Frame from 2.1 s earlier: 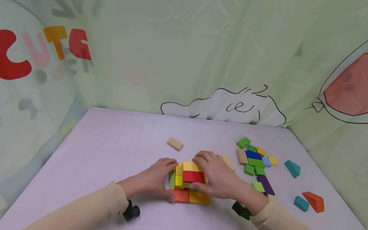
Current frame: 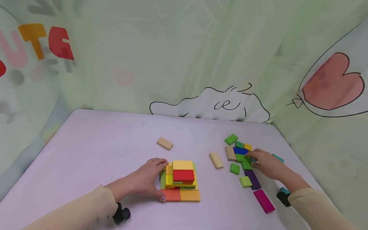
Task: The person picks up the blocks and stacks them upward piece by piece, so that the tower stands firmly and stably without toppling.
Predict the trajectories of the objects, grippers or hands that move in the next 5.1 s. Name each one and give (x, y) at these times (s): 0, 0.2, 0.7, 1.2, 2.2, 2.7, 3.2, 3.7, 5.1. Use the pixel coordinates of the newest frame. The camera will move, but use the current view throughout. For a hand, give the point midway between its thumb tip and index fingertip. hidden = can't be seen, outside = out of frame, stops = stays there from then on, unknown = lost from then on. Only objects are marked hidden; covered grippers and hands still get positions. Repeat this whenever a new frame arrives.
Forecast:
green rectangular block: (241, 158) (242, 158) (244, 161) (245, 164) (246, 167) (250, 166) (211, 153) (184, 161) (183, 163)
right hand: (257, 162) (256, 161) (251, 162) (254, 165) (255, 165) (261, 164) (227, 154) (200, 163) (200, 163)

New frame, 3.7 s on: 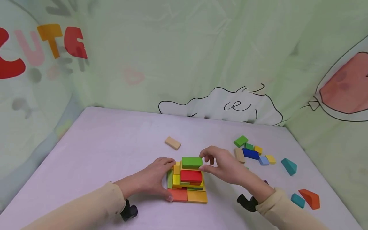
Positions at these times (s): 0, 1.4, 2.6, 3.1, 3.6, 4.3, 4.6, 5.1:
purple rectangular block: (266, 183) (266, 183) (267, 184) (266, 180) (243, 165) (193, 174) stops
right hand: (209, 164) (208, 165) (270, 183) (280, 184) (259, 171) (210, 175) stops

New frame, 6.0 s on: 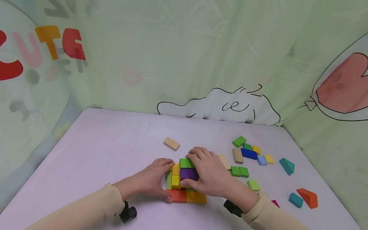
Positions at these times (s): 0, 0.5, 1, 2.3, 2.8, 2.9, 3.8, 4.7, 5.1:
pale plain wooden block: (171, 144) (171, 144) (171, 144) (171, 143) (194, 149) (197, 152) (201, 149) (190, 160) (191, 161)
right hand: (192, 169) (192, 169) (203, 170) (183, 144) (205, 152) (208, 154) (215, 149) (207, 161) (206, 163)

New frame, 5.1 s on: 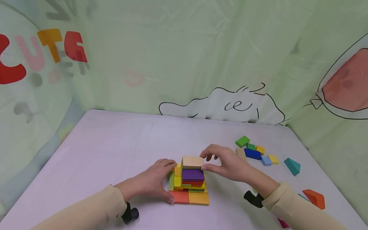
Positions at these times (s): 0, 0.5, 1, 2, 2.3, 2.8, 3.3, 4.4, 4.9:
striped wooden block: (227, 165) (227, 165) (221, 165) (221, 155) (196, 172) (194, 172) stops
right hand: (209, 164) (223, 151) (231, 169) (236, 161) (215, 173) (212, 174) (212, 173) (196, 167) (249, 146)

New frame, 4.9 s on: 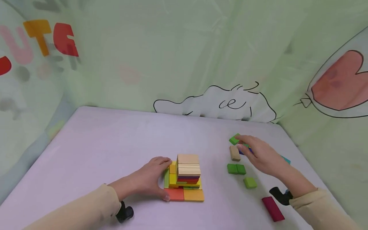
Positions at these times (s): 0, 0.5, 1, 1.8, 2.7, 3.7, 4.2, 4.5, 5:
tan wooden block: (235, 153) (235, 153) (235, 153) (236, 154) (226, 158) (231, 130) (222, 132) (204, 136) (191, 156)
right hand: (243, 144) (249, 170) (249, 173) (248, 156) (238, 161) (247, 137) (239, 139) (221, 143) (207, 159)

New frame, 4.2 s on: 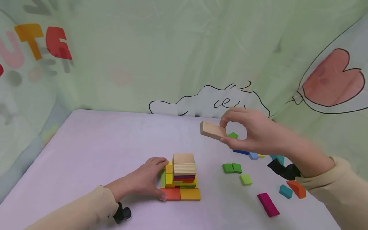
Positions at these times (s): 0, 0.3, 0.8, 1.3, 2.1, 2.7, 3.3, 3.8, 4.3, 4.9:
tan wooden block: (213, 131) (197, 135) (185, 155) stops
green rectangular block: (233, 135) (233, 135) (233, 135) (233, 135) (230, 137) (229, 138) (214, 151) (215, 142) (191, 161) (186, 167)
right hand: (231, 137) (215, 142) (202, 158) (200, 158) (214, 132) (237, 138) (227, 152) (229, 146) (209, 161) (205, 167)

